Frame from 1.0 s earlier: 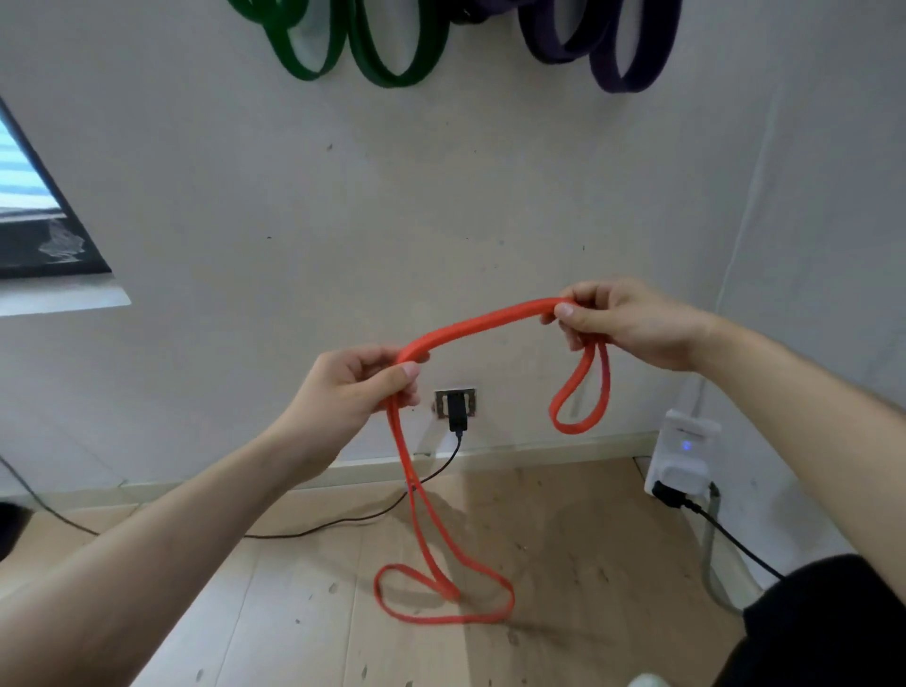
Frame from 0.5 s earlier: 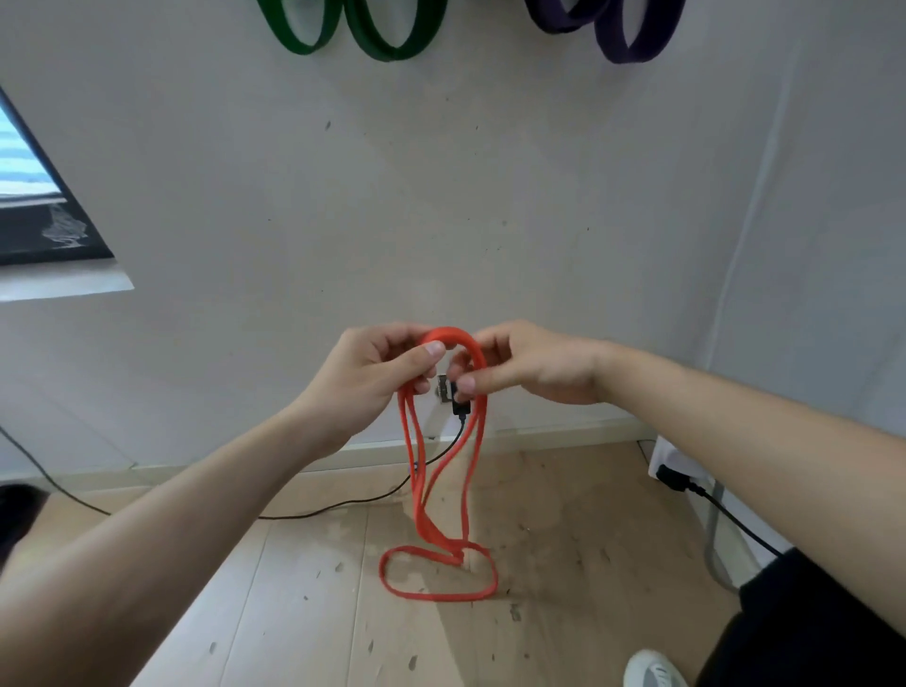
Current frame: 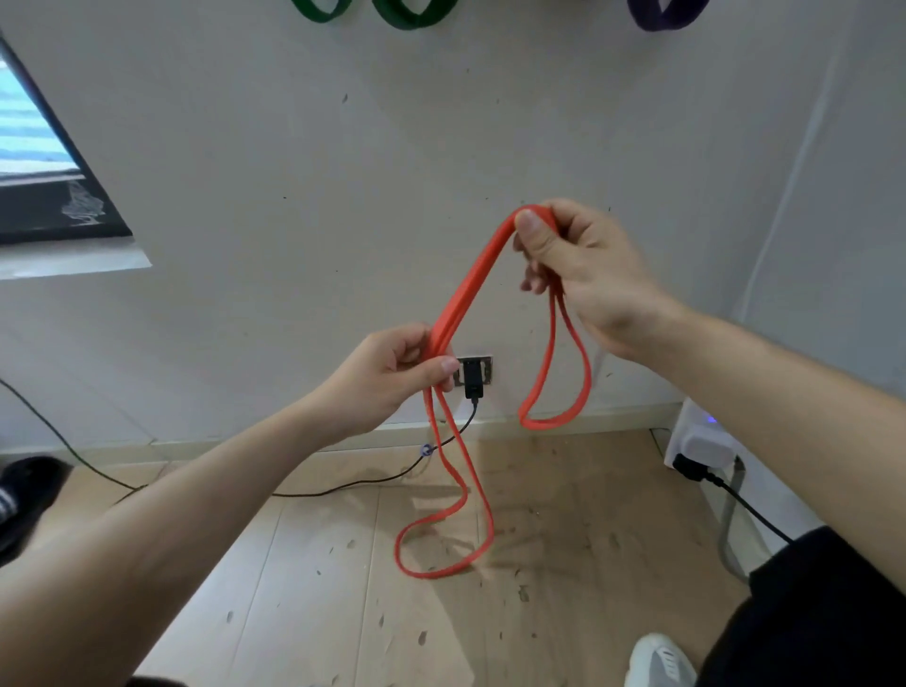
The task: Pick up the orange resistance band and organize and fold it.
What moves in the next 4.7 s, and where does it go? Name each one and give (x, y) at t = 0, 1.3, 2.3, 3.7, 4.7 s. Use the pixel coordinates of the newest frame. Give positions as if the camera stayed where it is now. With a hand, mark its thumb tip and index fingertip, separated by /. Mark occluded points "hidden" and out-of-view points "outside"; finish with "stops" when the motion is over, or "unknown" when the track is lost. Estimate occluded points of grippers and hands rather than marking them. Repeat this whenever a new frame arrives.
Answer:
orange resistance band: (474, 283) (455, 273) (461, 301) (452, 348) (460, 295)
left hand: (447, 364)/(446, 368) (438, 371)/(439, 367) (451, 345)/(456, 324) (455, 366)/(451, 374) (437, 324)/(441, 316)
right hand: (518, 216)/(516, 241) (489, 227)/(482, 233) (463, 308)/(446, 285) (577, 363)/(555, 338) (511, 314)/(506, 316)

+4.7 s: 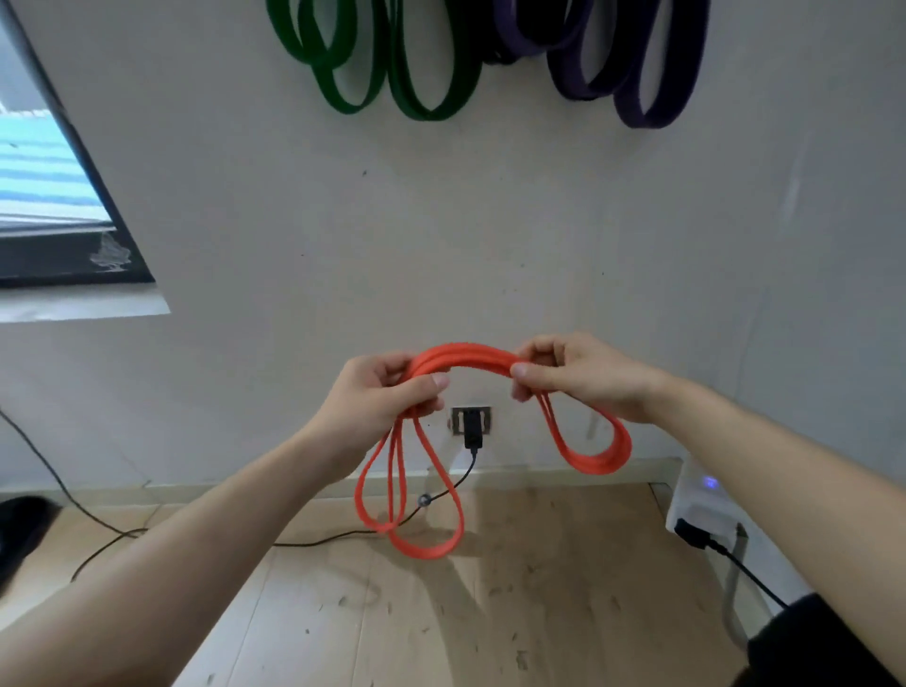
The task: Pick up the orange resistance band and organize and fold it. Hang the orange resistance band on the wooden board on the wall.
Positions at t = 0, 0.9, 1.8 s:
orange resistance band: (464, 356) outside outside
left hand: (442, 383)/(446, 375) outside outside
right hand: (512, 374)/(507, 376) outside outside

